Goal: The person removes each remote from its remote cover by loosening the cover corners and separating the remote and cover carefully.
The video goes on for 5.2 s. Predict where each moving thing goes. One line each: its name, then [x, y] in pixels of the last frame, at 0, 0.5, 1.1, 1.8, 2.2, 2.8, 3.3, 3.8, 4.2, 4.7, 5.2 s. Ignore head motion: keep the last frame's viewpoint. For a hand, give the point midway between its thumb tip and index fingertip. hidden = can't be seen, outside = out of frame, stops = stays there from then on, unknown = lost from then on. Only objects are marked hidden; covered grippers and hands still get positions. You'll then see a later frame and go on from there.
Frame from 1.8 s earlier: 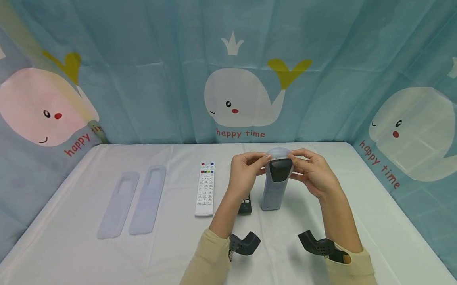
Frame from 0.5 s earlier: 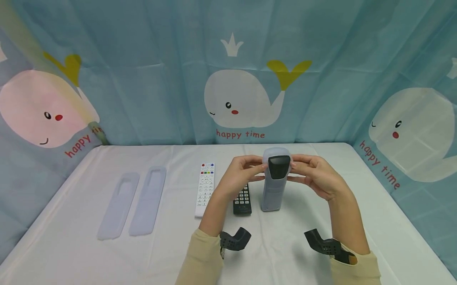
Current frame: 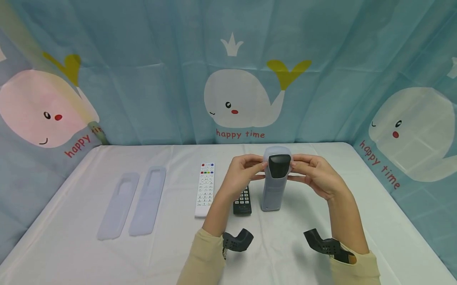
left hand: [263, 163] [262, 162] [262, 166] [261, 163] [265, 170] [265, 176] [264, 181] [263, 187] [262, 190] [262, 194] [262, 196]
right hand: [283, 163] [281, 163] [280, 165] [281, 165] [278, 167] [277, 166] [277, 171] [275, 177] [275, 181] [275, 185] [274, 186]

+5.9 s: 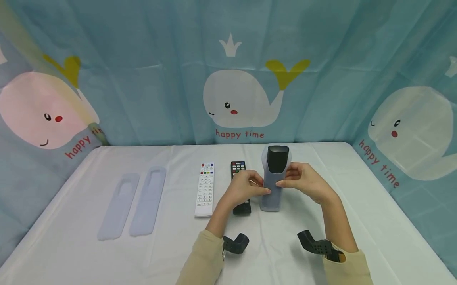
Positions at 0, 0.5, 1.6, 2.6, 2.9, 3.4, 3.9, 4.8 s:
translucent silicone remote cover: [273, 179] [275, 175] [273, 173] [269, 171] [268, 172] [266, 171] [265, 173] [266, 177]
left hand: [263, 191] [265, 185] [263, 177] [258, 172] [256, 171] [253, 169] [252, 169] [252, 173]
right hand: [273, 180] [276, 175] [279, 165] [291, 157] [292, 155] [295, 154] [295, 156] [292, 162]

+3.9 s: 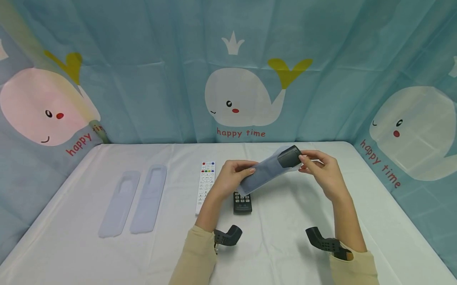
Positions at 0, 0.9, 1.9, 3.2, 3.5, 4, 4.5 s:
left hand: [253, 168] [254, 172] [244, 170] [236, 171] stops

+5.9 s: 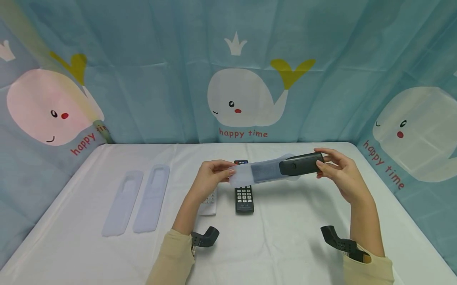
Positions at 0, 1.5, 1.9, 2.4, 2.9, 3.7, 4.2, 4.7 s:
translucent silicone remote cover: [264, 171] [264, 173] [262, 173] [260, 173] [259, 172] [257, 172] [255, 171] [253, 171]

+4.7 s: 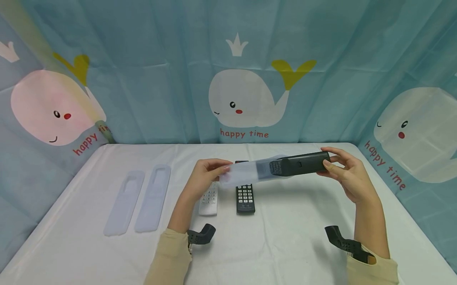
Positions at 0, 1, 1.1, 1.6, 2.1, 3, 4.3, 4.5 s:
translucent silicone remote cover: [253, 171] [252, 171] [252, 171] [251, 171] [248, 171] [248, 176] [241, 187] [241, 187]
left hand: [225, 167] [223, 167] [223, 167] [222, 166] [220, 166] [227, 172] [241, 180] [240, 180]

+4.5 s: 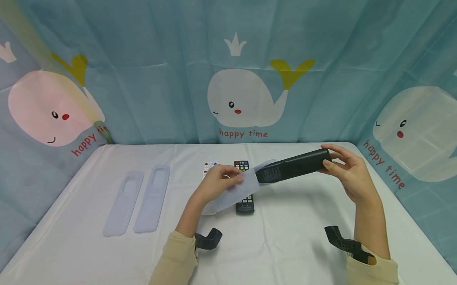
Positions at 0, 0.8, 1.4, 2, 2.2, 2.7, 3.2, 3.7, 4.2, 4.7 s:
translucent silicone remote cover: [240, 187] [236, 186] [232, 179] [228, 176] [225, 174] [214, 172] [196, 174] [187, 184] [184, 189] [183, 190]
left hand: [239, 180] [235, 178] [226, 174] [218, 170] [215, 169] [203, 166] [188, 167] [178, 176] [175, 183] [172, 187]
right hand: [317, 154] [322, 154] [329, 152] [325, 154] [325, 154] [324, 151] [316, 152] [310, 156] [305, 162] [300, 170]

